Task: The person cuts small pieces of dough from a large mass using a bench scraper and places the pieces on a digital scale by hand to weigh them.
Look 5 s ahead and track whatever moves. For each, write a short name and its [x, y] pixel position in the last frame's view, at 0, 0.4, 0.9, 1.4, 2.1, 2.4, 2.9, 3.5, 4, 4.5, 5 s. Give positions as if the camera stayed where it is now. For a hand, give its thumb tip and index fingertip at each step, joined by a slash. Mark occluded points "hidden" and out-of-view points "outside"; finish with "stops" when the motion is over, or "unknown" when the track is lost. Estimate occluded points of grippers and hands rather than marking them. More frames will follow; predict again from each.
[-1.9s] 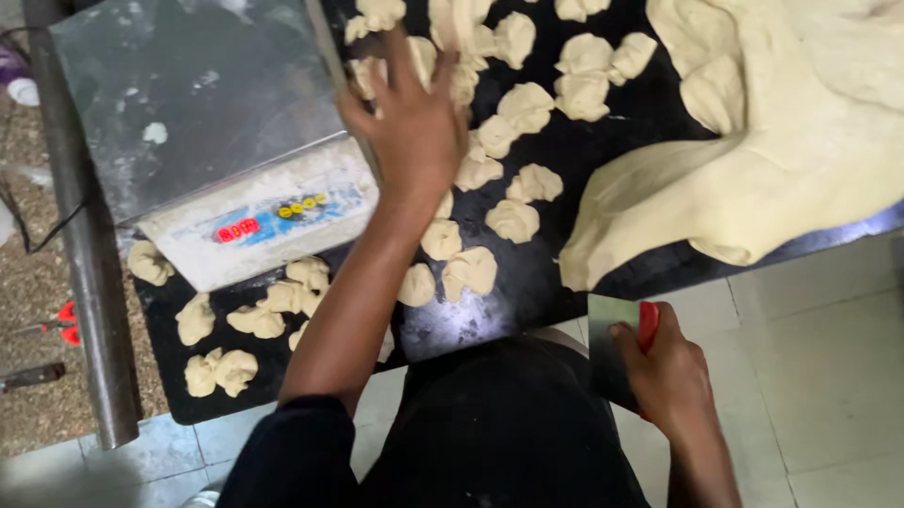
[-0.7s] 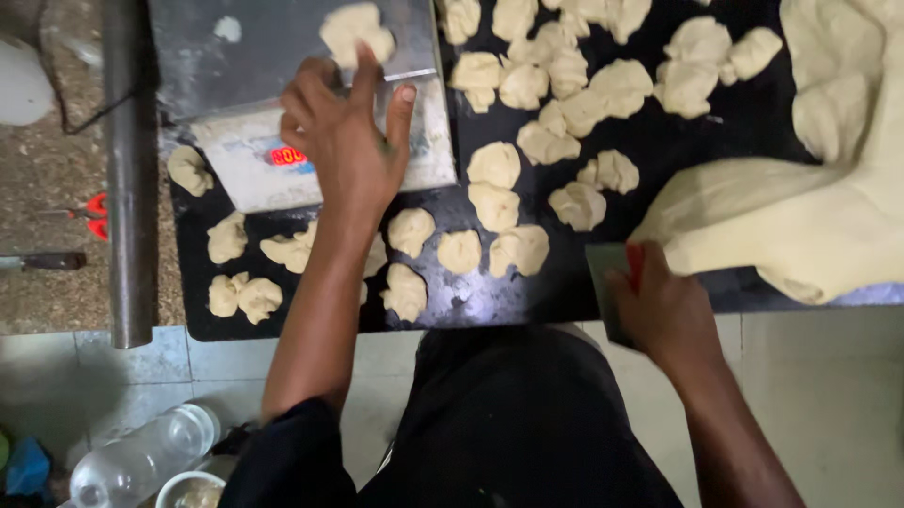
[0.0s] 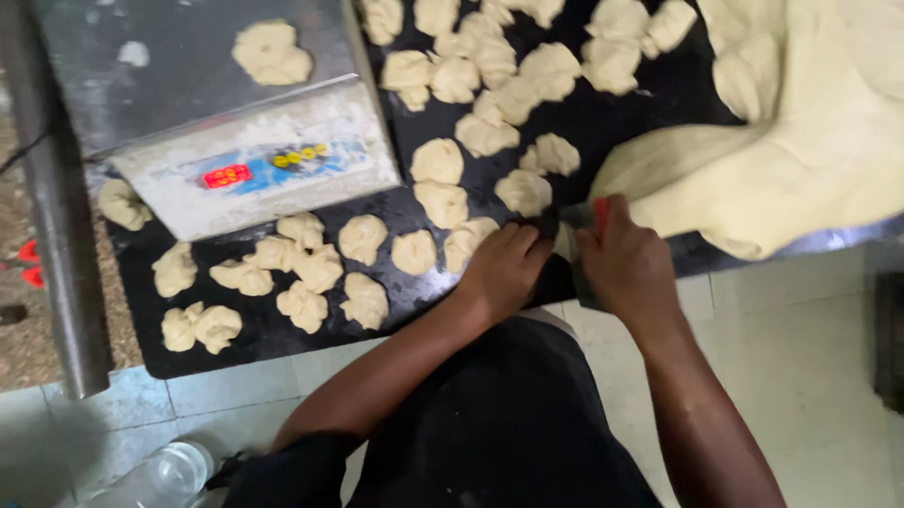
bench scraper with red handle: [588, 247] [565, 233] [612, 342] [640, 368] [584, 244] [551, 242] [636, 297] [579, 263] [594, 286] [634, 307] [674, 336]
small dough piece: [271, 52] [271, 52] [250, 71] [572, 134] [555, 259] [346, 153] [275, 82] [275, 82] [300, 203] [370, 230] [380, 229]
left hand: [534, 267]/[544, 250] [533, 256]/[531, 241] [262, 92]/[153, 39] [598, 184]/[581, 123] [538, 285]/[547, 265] [330, 172]/[263, 147] [536, 246]/[542, 231] [393, 197]/[352, 153] [319, 211]/[294, 192] [371, 239]/[355, 216] [589, 277]/[601, 246]
right hand: [585, 233]/[609, 213] [555, 219]/[581, 204] [611, 322]/[634, 305] [642, 345]/[664, 340] [572, 245]/[600, 220] [542, 233]/[563, 199] [634, 277]/[665, 254] [568, 246]/[591, 217] [580, 266]/[616, 238] [627, 284]/[657, 277] [670, 316]/[703, 308]

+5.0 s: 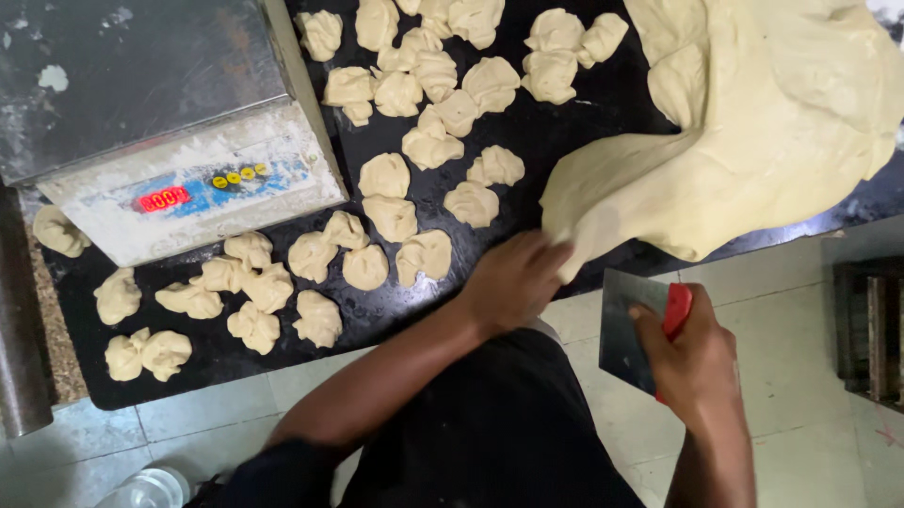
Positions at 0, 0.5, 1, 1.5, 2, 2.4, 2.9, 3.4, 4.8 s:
bench scraper with red handle: [640, 329] [519, 229] [576, 280] [522, 237] [562, 303] [587, 335] [610, 378] [603, 340] [545, 246]
large dough mass: [749, 127] [717, 123] [717, 123] [717, 123] [717, 123] [717, 123] [717, 123] [751, 156] [749, 141]
small dough piece: hidden [496, 256] [179, 68] [179, 68] [207, 41] [563, 40] [593, 115] stops
left hand: [557, 273]/[568, 241] [486, 286]/[495, 263] [363, 180]/[358, 180] [501, 263]/[498, 256] [235, 62]/[177, 15] [564, 44]/outside [568, 247]/[577, 177] [521, 298]/[538, 269] [507, 279]/[515, 266]
right hand: [636, 309]/[667, 300] [510, 231]/[528, 204] [557, 258]/[588, 228] [520, 229]/[538, 200] [547, 283]/[579, 259] [589, 320]/[610, 305] [610, 358]/[632, 356] [604, 329]/[634, 315] [536, 236]/[561, 212]

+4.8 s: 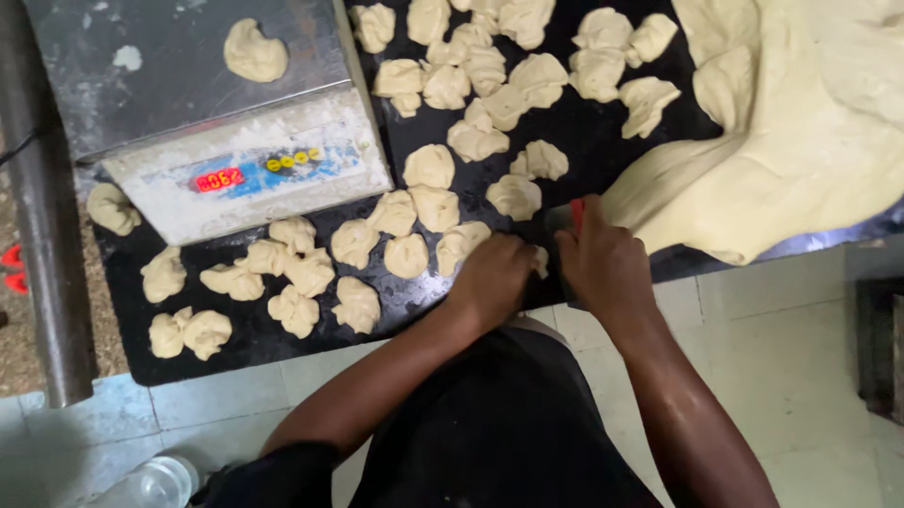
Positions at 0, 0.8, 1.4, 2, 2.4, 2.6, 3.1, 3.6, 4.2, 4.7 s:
bench scraper with red handle: [568, 240] [627, 348] [633, 351] [646, 298] [546, 237] [559, 238] [624, 303] [574, 236] [580, 302] [594, 299]
large dough mass: [791, 134] [791, 134] [790, 159] [781, 134] [728, 135] stops
small dough piece: [254, 51] [497, 31] [537, 133] stops
small dough piece: hidden hidden hidden hidden [518, 258] [254, 89] [222, 87] [222, 87] [222, 87] [202, 200]
left hand: [527, 273]/[535, 260] [497, 134]/[464, 69] [583, 261]/[587, 225] [558, 284]/[579, 257] [512, 275]/[521, 259] [323, 163]/[271, 117] [387, 198]/[386, 186] [534, 264]/[540, 250] [314, 137]/[247, 111] [153, 218]/[101, 179]
right hand: [559, 230]/[585, 206] [624, 323]/[652, 321] [630, 330]/[658, 326] [639, 279]/[678, 264] [540, 226]/[566, 200] [550, 224]/[579, 199] [615, 279]/[647, 266] [565, 226]/[595, 202] [573, 292]/[606, 258] unknown

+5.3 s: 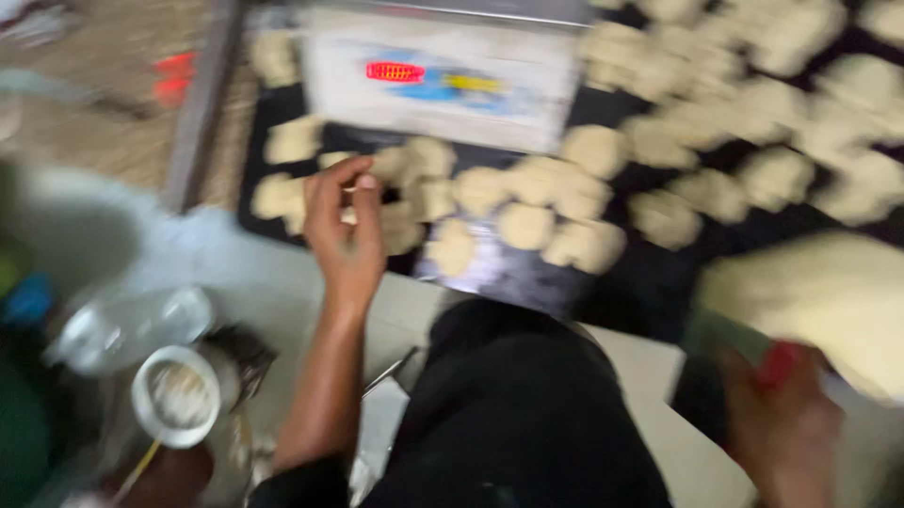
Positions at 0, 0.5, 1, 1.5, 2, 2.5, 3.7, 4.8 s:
bench scraper with red handle: [727, 374] [773, 478] [699, 314] [700, 344] [802, 337] [722, 341] [720, 446] [709, 289]
large dough mass: [826, 303] outside outside outside outside outside stops
small dough piece: [378, 176] [350, 238] stops
left hand: [371, 180]/[369, 168] [719, 332]/[741, 302] [634, 317]/[663, 301] [515, 43]/[489, 11] [681, 288]/[698, 276] [612, 156]/[595, 96] outside [632, 267]/[660, 248]
right hand: [727, 360]/[780, 351] [784, 459]/[822, 469] [693, 306]/[722, 293] [700, 317]/[741, 297] [783, 306]/[832, 308] [716, 319]/[755, 307] [731, 426]/[767, 429] [711, 267]/[746, 256]

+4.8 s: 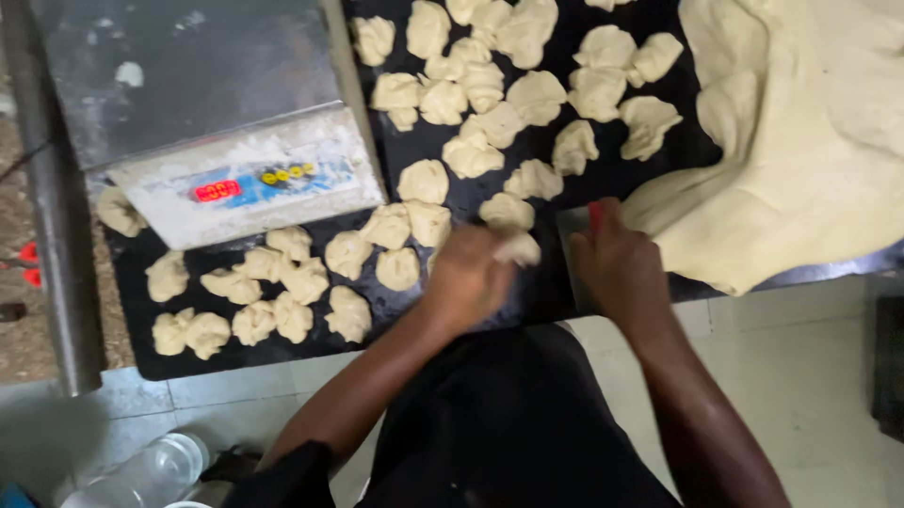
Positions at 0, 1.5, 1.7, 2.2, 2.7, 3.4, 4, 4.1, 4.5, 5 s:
bench scraper with red handle: [582, 251] [610, 287] [608, 303] [640, 343] [677, 380] [582, 245] [659, 331] [661, 322] [669, 338] [653, 334]
small dough piece: [517, 250] [260, 87] [278, 99] [391, 143] [399, 177] stops
small dough piece: hidden hidden hidden hidden hidden [549, 281] [553, 293] [553, 293] [553, 293] [397, 215]
left hand: [502, 262]/[514, 238] [284, 116]/[206, 86] [295, 114]/[264, 78] [434, 145]/[420, 114] [628, 337]/[634, 265] [536, 311]/[539, 299] [473, 227]/[479, 213] [536, 290]/[540, 253] [367, 178]/[366, 167] [378, 211]/[377, 203]
right hand: [573, 233]/[597, 212] [596, 270]/[633, 254] [601, 287]/[633, 269] [636, 324]/[670, 313] [678, 353]/[710, 354] [574, 253]/[596, 219] [647, 301]/[690, 292] [655, 300]/[694, 292] [657, 313]/[700, 299] [644, 316]/[682, 302]

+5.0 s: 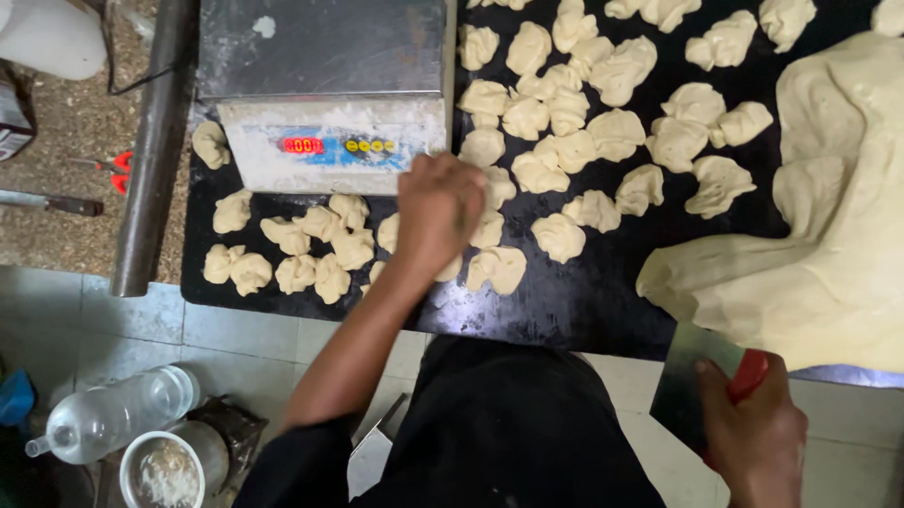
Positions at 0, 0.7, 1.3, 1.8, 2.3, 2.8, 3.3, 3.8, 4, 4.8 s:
bench scraper with red handle: [705, 384] [717, 394] [651, 288] [690, 385] [718, 384] [664, 300] [782, 372] [762, 454] [749, 438] [686, 341]
large dough mass: [833, 254] [833, 254] [833, 254] [833, 254] [833, 254] [833, 254] [833, 254] outside outside [868, 257]
small dough piece: [487, 198] [332, 64] [332, 64] [386, 91] [633, 301] [490, 325] [447, 312] stops
left hand: [472, 188]/[474, 180] [649, 306]/[643, 272] [577, 294]/[584, 267] [384, 108]/[332, 42] [620, 329]/[625, 292] [496, 330]/[485, 303] [584, 326]/[576, 290] [671, 310]/[698, 282] [632, 345]/[653, 333] [437, 111]/[406, 86]
right hand: [701, 363]/[743, 361] [718, 378]/[756, 372] [639, 277]/[672, 265] [687, 360]/[727, 354] [721, 374]/[755, 370] [665, 288]/[695, 265] [791, 353]/[828, 367] [776, 438]/[802, 441] [751, 407]/[793, 406] [680, 319]/[715, 307]

